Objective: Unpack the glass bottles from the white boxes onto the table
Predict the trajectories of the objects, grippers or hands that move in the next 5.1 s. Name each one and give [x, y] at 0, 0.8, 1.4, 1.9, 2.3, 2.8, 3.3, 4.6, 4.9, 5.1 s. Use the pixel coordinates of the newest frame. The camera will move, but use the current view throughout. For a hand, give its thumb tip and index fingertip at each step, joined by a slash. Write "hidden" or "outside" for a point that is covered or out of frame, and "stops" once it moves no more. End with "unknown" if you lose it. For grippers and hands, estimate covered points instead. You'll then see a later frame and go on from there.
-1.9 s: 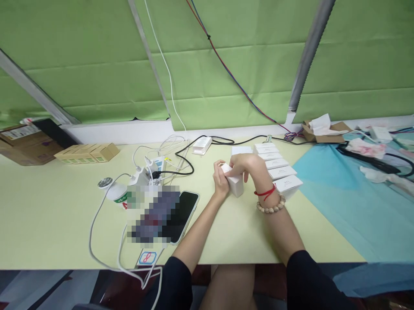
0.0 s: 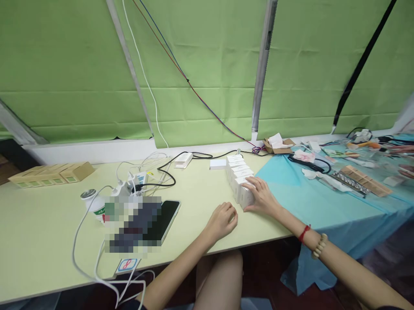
white cardboard insert: [218, 163] [218, 163] [217, 165] [201, 174] [197, 177] [205, 169] [200, 170] [201, 191] [200, 187] [192, 180]
left hand: [235, 215]/[236, 217] [196, 180]/[199, 180] [190, 179]/[193, 179] [193, 180]/[192, 176] [192, 179]/[188, 174] [202, 174]/[198, 173] [200, 173]/[199, 172] unknown
right hand: [244, 207]/[242, 185] [210, 196]/[206, 189] [203, 175]/[210, 164] [197, 180]/[204, 171] [204, 182]/[203, 179] [207, 174]/[209, 170] unknown

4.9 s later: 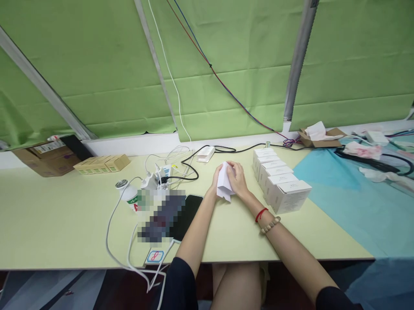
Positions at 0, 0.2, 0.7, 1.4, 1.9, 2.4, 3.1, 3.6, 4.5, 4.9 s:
white cardboard insert: [224, 182] [216, 173] [225, 167] [229, 166] [226, 165] [228, 162] [229, 167] [236, 168] [238, 172] [238, 172]
white product box: [206, 154] [206, 154] [206, 154] [206, 154] [206, 154] [221, 155] [213, 166] [219, 163] [225, 168] [220, 165]
left hand: [221, 163]/[228, 166] [205, 164]/[217, 166] [213, 164]/[216, 166] [214, 166]/[212, 161] unknown
right hand: [229, 167]/[227, 163] [233, 170]/[227, 160] [223, 168]/[242, 162] [233, 161]/[237, 164] [230, 160]/[234, 162] [231, 159]/[240, 159] [226, 172]/[237, 156] [227, 174]/[242, 155] stops

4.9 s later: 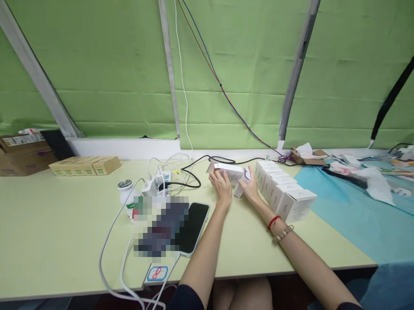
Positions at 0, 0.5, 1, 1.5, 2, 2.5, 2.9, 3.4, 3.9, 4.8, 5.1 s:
white cardboard insert: [244, 180] [243, 181] [238, 178] [247, 171] [245, 173] [255, 169] [249, 168] [249, 167] [246, 168] [241, 169] [246, 169]
white product box: [227, 172] [228, 172] [225, 170] [228, 174] [228, 174] [234, 183] [241, 193] [242, 194] [242, 193] [236, 190] [239, 191]
left hand: [223, 171]/[223, 171] [217, 173]/[220, 171] [226, 180]/[221, 172] [225, 179]/[224, 176] [225, 176]/[229, 174] [235, 173]/[235, 174] [235, 175]/[237, 178] [233, 176]/[236, 172] [230, 173]/[234, 172] [222, 174]/[222, 171] [226, 175]/[226, 173]
right hand: [240, 180]/[248, 166] [240, 179]/[249, 167] [234, 179]/[238, 169] [239, 177]/[246, 166] [243, 176]/[249, 157] [249, 169]/[261, 152] [243, 171]/[254, 154] [246, 170]/[247, 160] unknown

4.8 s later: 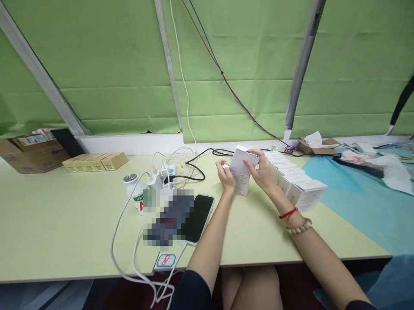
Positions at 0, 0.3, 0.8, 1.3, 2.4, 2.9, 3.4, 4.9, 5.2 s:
white cardboard insert: [245, 160] [250, 160] [256, 159] [248, 159] hidden hidden hidden hidden hidden
white product box: [240, 182] [243, 183] [244, 173] [237, 169] [230, 173] [229, 170] [232, 176] stops
clear glass bottle: [274, 149] [274, 149] [274, 149] [274, 149] [274, 149] [274, 149] [274, 149] [274, 149] [292, 160]
left hand: [225, 167]/[225, 163] [229, 167]/[229, 165] [246, 168]/[241, 163] [242, 169]/[232, 160] [221, 165]/[231, 167] unknown
right hand: [246, 160]/[249, 152] [240, 164]/[262, 150] [248, 160]/[269, 149] [244, 164]/[253, 152] [232, 175]/[233, 167] [231, 172]/[228, 175] [325, 105]/[316, 114] [276, 161]/[274, 153] [289, 164]/[288, 156]

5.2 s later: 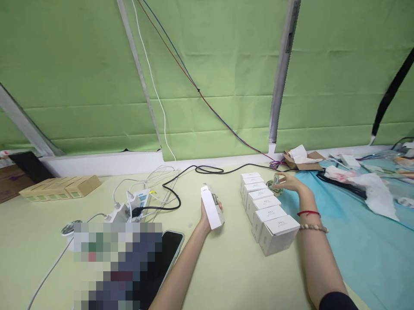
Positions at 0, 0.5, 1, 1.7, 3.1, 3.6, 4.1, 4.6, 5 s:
white product box: [212, 208] [223, 202] [224, 203] [230, 215] [232, 211] [232, 210] [227, 208] stops
clear glass bottle: [276, 183] [278, 186] [266, 186] [231, 187] [228, 200] hidden hidden hidden hidden
left hand: [209, 194]/[217, 199] [214, 195]/[209, 193] [218, 198]/[213, 192] [220, 200]/[223, 199] [226, 204]/[224, 200] [222, 201]/[223, 200] [212, 199]/[213, 199] [211, 198]/[212, 194] [214, 199]/[217, 199]

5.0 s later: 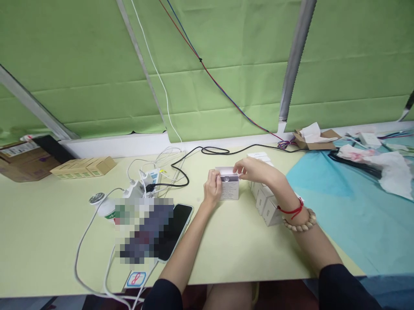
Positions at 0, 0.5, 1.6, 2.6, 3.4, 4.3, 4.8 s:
white product box: [273, 213] [273, 213] [273, 213] [273, 213] [273, 213] [273, 213] [268, 178]
white product box: [228, 185] [229, 186] [233, 186] [233, 187] [231, 201] [287, 223] [267, 191]
left hand: [218, 176]/[221, 177] [218, 176]/[218, 172] [232, 181]/[228, 179] [240, 190]/[230, 176] [235, 209]/[227, 206] [282, 245]/[252, 200] unknown
right hand: [242, 176]/[235, 175] [234, 182]/[226, 183] [237, 177]/[236, 183] [240, 181]/[237, 186] [275, 202]/[266, 185] [284, 236]/[303, 196] [267, 204]/[271, 182]

